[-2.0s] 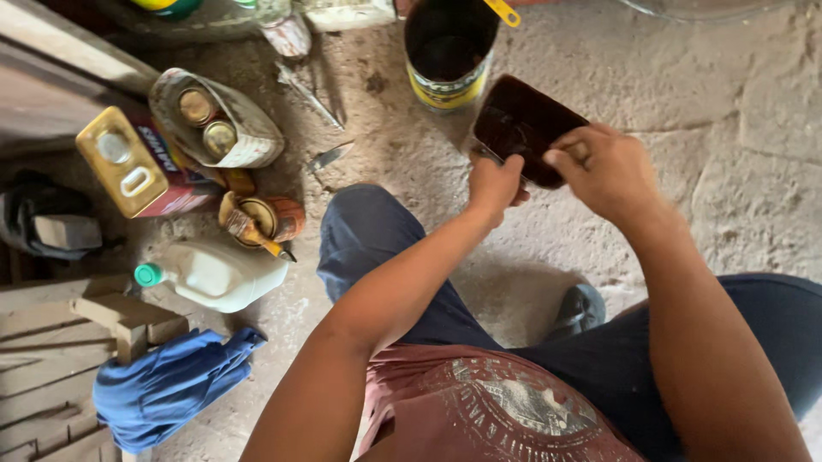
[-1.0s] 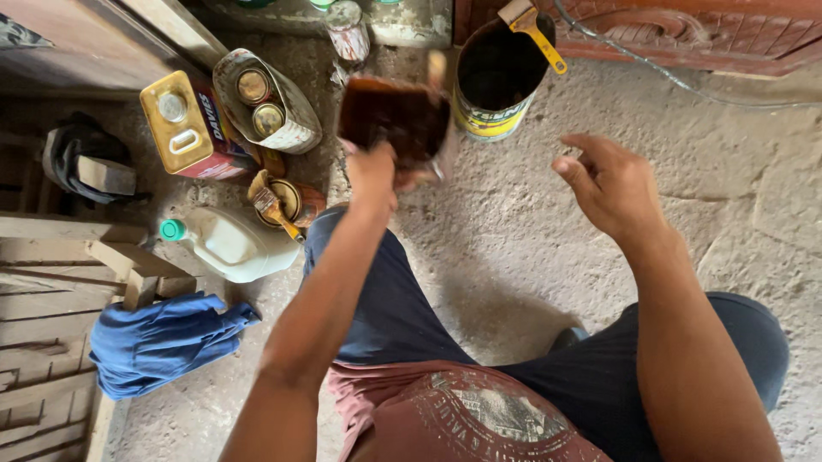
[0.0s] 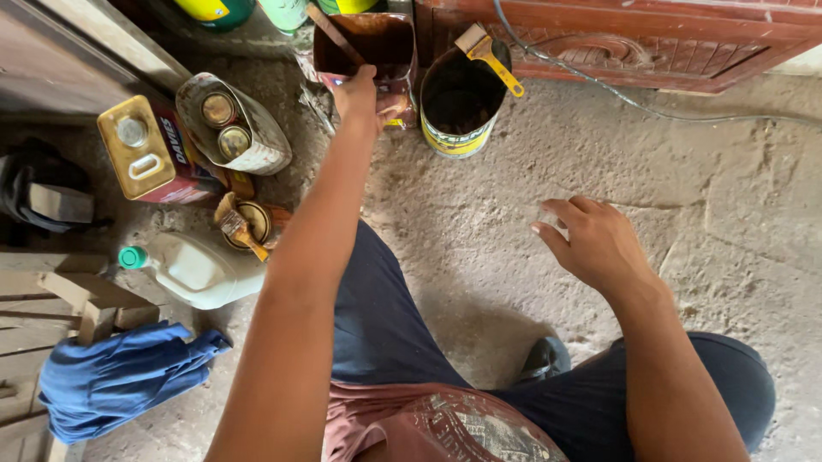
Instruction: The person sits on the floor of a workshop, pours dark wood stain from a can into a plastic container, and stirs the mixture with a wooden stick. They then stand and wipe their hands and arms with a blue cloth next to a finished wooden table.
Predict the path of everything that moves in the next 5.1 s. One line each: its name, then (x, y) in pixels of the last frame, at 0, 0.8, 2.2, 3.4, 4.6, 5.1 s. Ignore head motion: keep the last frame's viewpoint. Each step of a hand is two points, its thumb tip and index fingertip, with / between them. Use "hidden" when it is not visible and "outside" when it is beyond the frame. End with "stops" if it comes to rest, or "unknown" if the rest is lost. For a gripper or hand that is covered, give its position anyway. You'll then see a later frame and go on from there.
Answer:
cut-open rectangular Davies tin: (366, 64) (364, 68) (363, 103) (426, 196) (441, 202) (441, 202)
wooden stirring stick: (337, 36) (336, 41) (336, 85) (408, 192) (414, 192) (414, 192)
left hand: (372, 58)/(373, 67) (462, 140)/(467, 138) (339, 111)/(343, 107) (433, 221)/(429, 227) (252, 119)/(218, 105) unknown
right hand: (537, 227)/(545, 206) (541, 213)/(548, 195) (559, 212)/(563, 194) (455, 152)/(455, 147) (500, 262)/(503, 244) (438, 218)/(446, 191)

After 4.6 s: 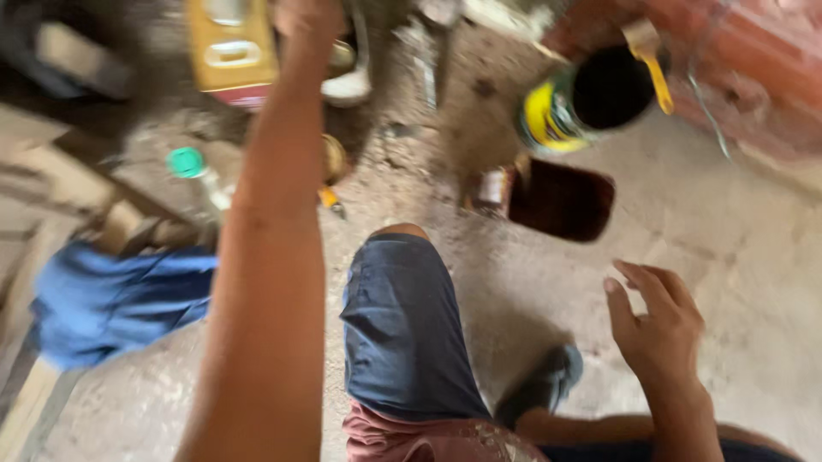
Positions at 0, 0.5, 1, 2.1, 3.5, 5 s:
wooden stirring stick: (520, 180) (520, 180) (549, 175) (605, 214) (600, 217) (633, 208)
small can of red tint: hidden hidden hidden (444, 203) hidden (492, 141)
right hand: (609, 280)/(619, 263) (552, 216)/(569, 190) (536, 177)/(552, 165) (596, 217)/(603, 215) (587, 220)/(596, 219) (624, 213)/(632, 202)

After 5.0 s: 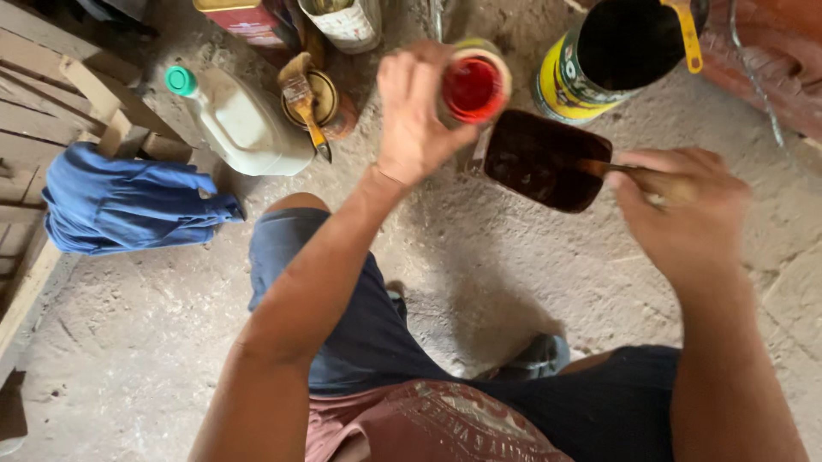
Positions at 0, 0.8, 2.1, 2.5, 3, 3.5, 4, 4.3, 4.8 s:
wooden stirring stick: (619, 175) (730, 246) (634, 241) (604, 235) (709, 191) (704, 177) (709, 204) (710, 186) (718, 188)
small can of red tint: (473, 86) (552, 98) (566, 116) (564, 106) (564, 116) (557, 136) (555, 142) (553, 142) (538, 133)
left hand: (469, 120)/(446, 61) (542, 131)/(541, 54) (548, 143)/(567, 78) (546, 134)/(561, 66) (550, 144)/(566, 78) (551, 168)/(559, 96) (529, 157)/(567, 106) (550, 164)/(555, 99) (505, 163)/(547, 102)
right hand: (607, 179)/(616, 167) (725, 255)/(741, 248) (634, 263)/(650, 255) (591, 262)/(601, 257) (759, 215)/(752, 210) outside (799, 229)/(781, 228) outside/(814, 226) outside

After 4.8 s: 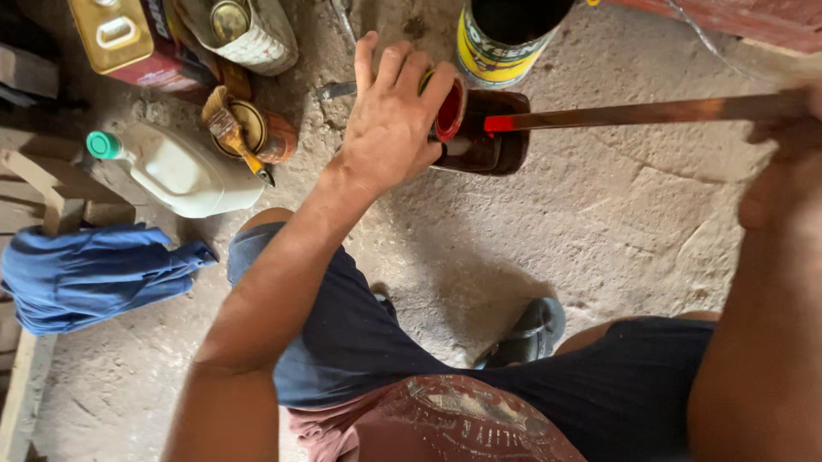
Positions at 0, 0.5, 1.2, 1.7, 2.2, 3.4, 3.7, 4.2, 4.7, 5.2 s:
cut-open rectangular Davies tin: (485, 133) (485, 133) (485, 133) (485, 133) (485, 133) (485, 133) (485, 133) (455, 131) (376, 103) (278, 89)
wooden stirring stick: (642, 113) (548, 129) (535, 127) (523, 136) (519, 134) (509, 128) (501, 133) (532, 126) (546, 80) (502, 48)
small can of red tint: (444, 105) (455, 110) (467, 115) (453, 82) (357, 111) (397, 201) stops
left hand: (432, 142)/(447, 73) (436, 127)/(452, 73) (448, 115)/(458, 59) (460, 115)/(431, 23) (381, 137)/(337, 82) (398, 218)/(384, 175) (456, 185)/(428, 177) (460, 157)/(471, 158) (420, 134)/(428, 121) (379, 119)/(391, 103)
right hand: (779, 106)/(770, 99) (537, 132)/(543, 122) (524, 132)/(528, 123) (511, 138)/(517, 125) (503, 137)/(508, 125) (499, 136)/(501, 122) (492, 141)/(494, 127) (511, 132)/(512, 126) (568, 93)/(581, 80) (544, 92)/(563, 71)

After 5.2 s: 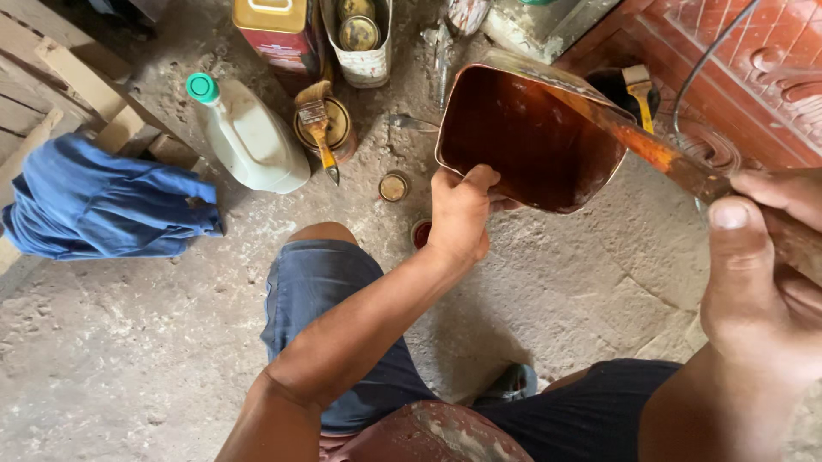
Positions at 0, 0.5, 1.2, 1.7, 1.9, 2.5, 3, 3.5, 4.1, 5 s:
cut-open rectangular Davies tin: (530, 135) (516, 130) (518, 142) (513, 180) (520, 189) (538, 182) stops
wooden stirring stick: (681, 169) (671, 171) (584, 178) (576, 197) (565, 218) (565, 211) (578, 198) (577, 210) (578, 202) (559, 207)
round gold lid of the red tint can: (393, 187) (393, 187) (393, 187) (393, 187) (393, 187) (393, 187) hidden hidden (426, 220) (419, 233)
left hand: (493, 170)/(506, 161) (480, 167)/(491, 157) (486, 171)/(486, 151) (493, 194)/(495, 192) (496, 201)/(500, 208) (507, 200)/(502, 204) (439, 162)/(428, 164) (392, 187)/(387, 168) (413, 230)/(413, 206) (417, 225)/(421, 193)
right hand: (708, 211)/(725, 202) (712, 214)/(728, 198) (581, 168)/(591, 167) (557, 197)/(563, 189) (548, 213)/(555, 206) (551, 210)/(559, 201) (564, 200)/(571, 194) (561, 210)/(566, 205) (574, 207)/(577, 203) (548, 207)/(555, 202)

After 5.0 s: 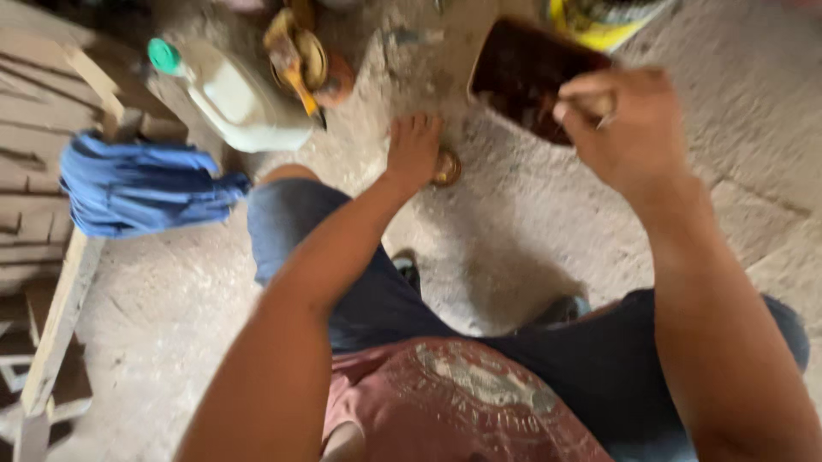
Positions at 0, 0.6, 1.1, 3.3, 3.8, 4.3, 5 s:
wooden stirring stick: (581, 107) (594, 95) (612, 89) (635, 116) (584, 127) (612, 89) (618, 84)
small can of red tint: (443, 169) (451, 168) (448, 170) (369, 64) stops
round gold lid of the red tint can: (443, 166) (446, 166) (449, 166) (364, 60) stops
small can with yellowish stained lid: hidden hidden hidden hidden hidden outside (455, 151)
left hand: (440, 157)/(438, 120) (446, 170)/(460, 146) (437, 166)/(447, 141) unknown
right hand: (567, 110)/(574, 101) (587, 101)/(593, 85) (601, 94)/(608, 82) (626, 119)/(634, 109) (572, 125)/(581, 113) (594, 85)/(600, 82) (615, 81)/(628, 69)

